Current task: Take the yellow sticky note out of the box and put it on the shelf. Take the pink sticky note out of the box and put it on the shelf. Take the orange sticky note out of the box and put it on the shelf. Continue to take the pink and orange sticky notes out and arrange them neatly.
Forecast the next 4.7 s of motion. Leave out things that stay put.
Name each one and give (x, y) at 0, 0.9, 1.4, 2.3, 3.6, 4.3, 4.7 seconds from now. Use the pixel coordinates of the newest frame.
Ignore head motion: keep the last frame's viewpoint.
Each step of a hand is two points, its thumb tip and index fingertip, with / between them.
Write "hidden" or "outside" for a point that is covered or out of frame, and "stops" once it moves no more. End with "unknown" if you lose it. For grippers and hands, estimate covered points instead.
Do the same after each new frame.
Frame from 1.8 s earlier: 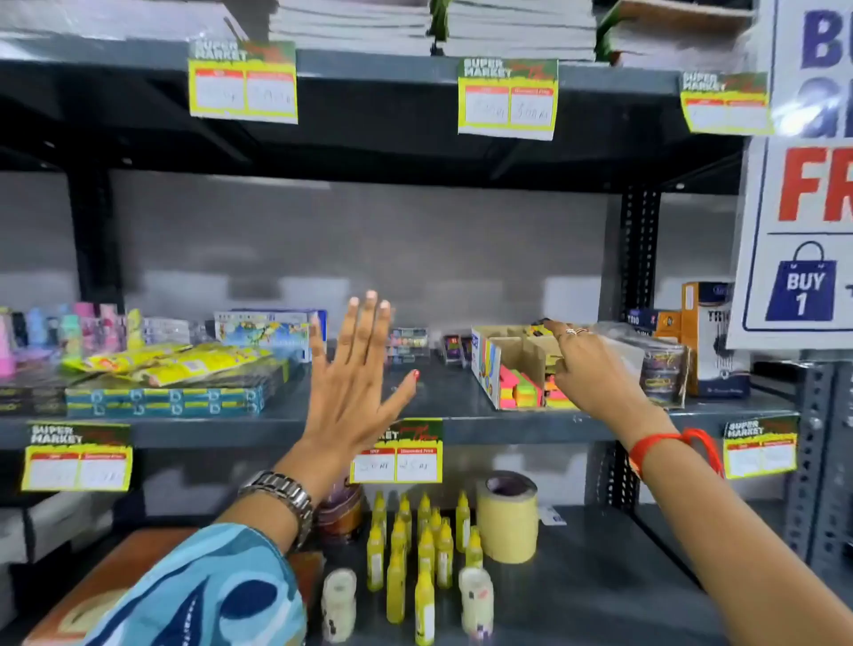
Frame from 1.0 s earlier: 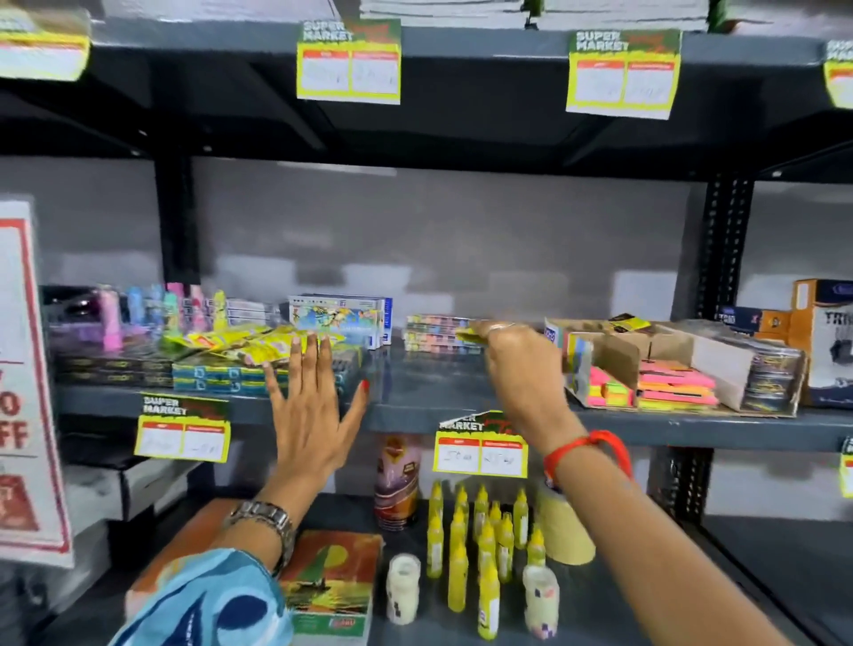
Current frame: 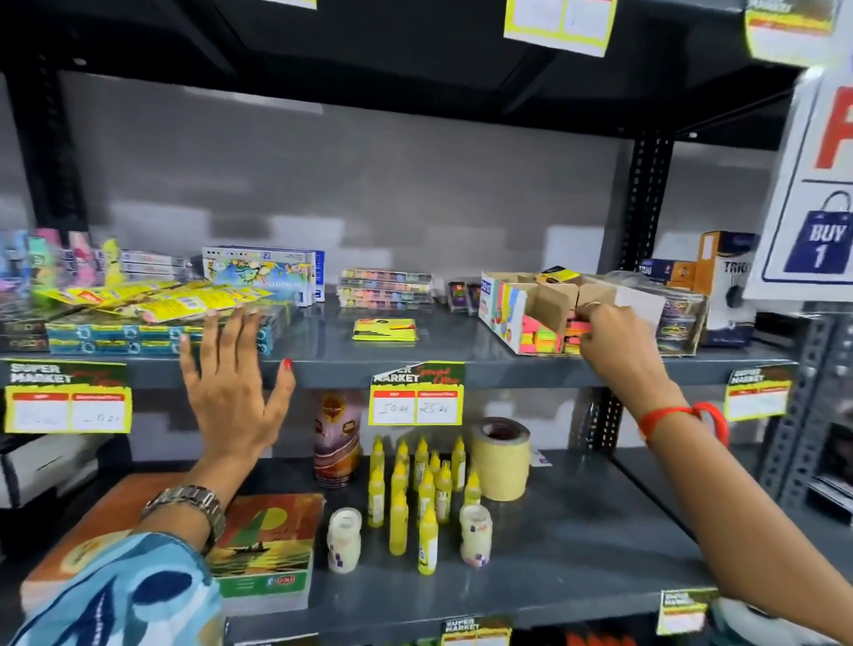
pink sticky note pad: (577, 329) (435, 335) (454, 338) stops
orange sticky note pad: hidden (595, 327) (572, 332) (365, 342) (384, 346) stops
pink sticky note pad: hidden (594, 338) (594, 338) (594, 338) (460, 276) (453, 329) (453, 329)
right hand: (598, 333)/(583, 321) (465, 339)/(448, 330) (603, 342)/(585, 334) (392, 358)/(370, 344) (500, 296)/(488, 272) (607, 337)/(592, 298) (616, 356)/(599, 340)

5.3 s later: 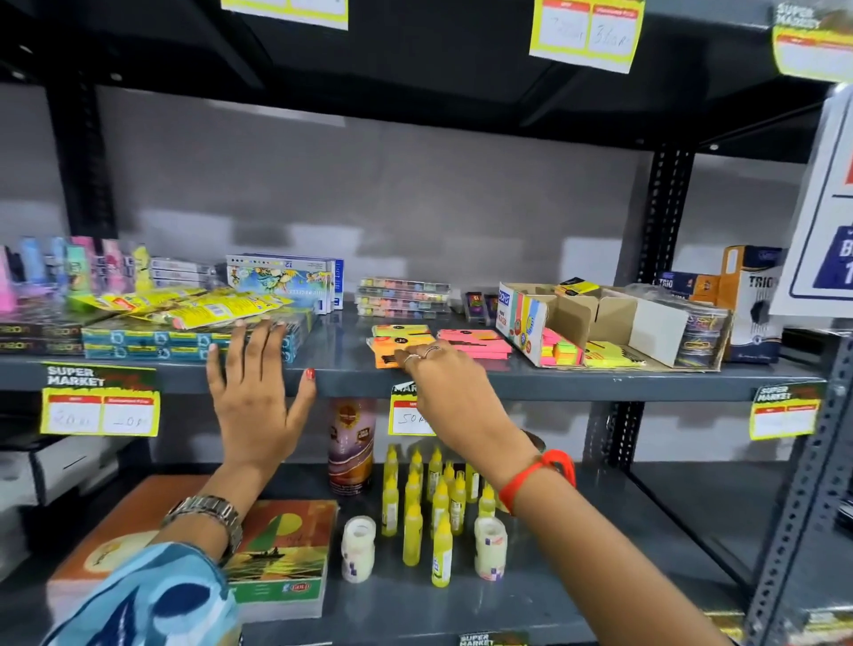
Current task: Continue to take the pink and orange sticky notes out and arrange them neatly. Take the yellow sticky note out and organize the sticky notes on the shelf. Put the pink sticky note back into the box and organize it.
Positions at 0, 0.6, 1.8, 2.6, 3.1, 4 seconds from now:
orange sticky note pad: (391, 361) (391, 361) (391, 361) (404, 338) (596, 305) (621, 362)
orange sticky note pad: (397, 348) (406, 346) (406, 346) (402, 332) (592, 299) (620, 356)
yellow sticky note pad: (610, 354) (605, 351) (397, 327) stops
right hand: (433, 365)/(403, 343) (612, 391)/(603, 370) (410, 308)/(418, 308) (392, 337)/(413, 347) (606, 308)/(611, 324) (536, 297)/(539, 293)

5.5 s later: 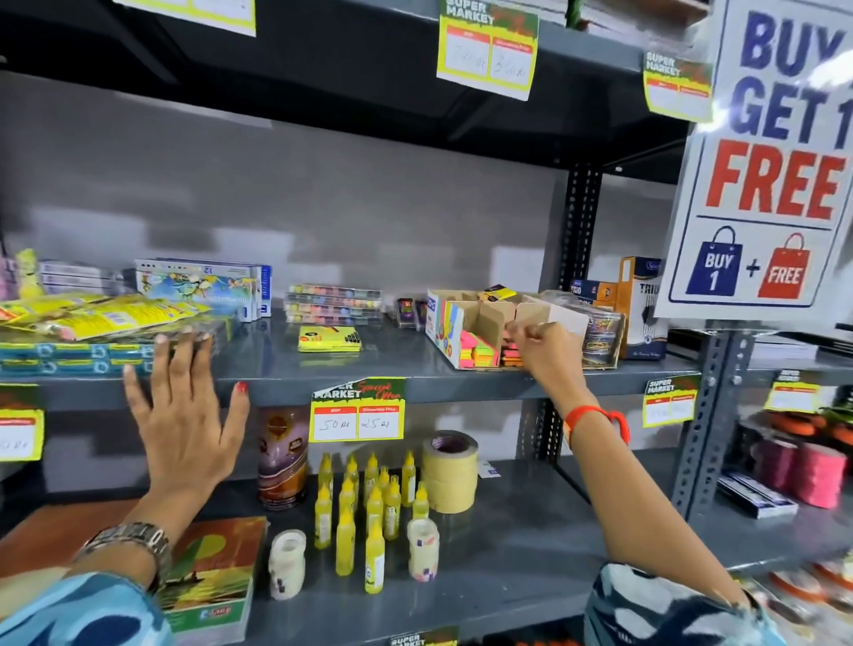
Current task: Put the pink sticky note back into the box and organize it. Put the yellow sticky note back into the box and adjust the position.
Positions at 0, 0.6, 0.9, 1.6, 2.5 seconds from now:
yellow sticky note pad: (329, 345) (329, 345) (306, 342) (527, 305) (518, 332)
yellow sticky note pad: (329, 337) (329, 337) (310, 334) (526, 297) (519, 325)
left hand: (238, 377)/(200, 337) (240, 368)/(201, 336) (240, 370)/(204, 335) (356, 340)/(319, 295) (475, 268)/(443, 283)
right hand: (509, 318)/(509, 342) (288, 334)/(337, 328) (286, 343)/(322, 333) (501, 302)/(535, 298) (551, 293)/(562, 299)

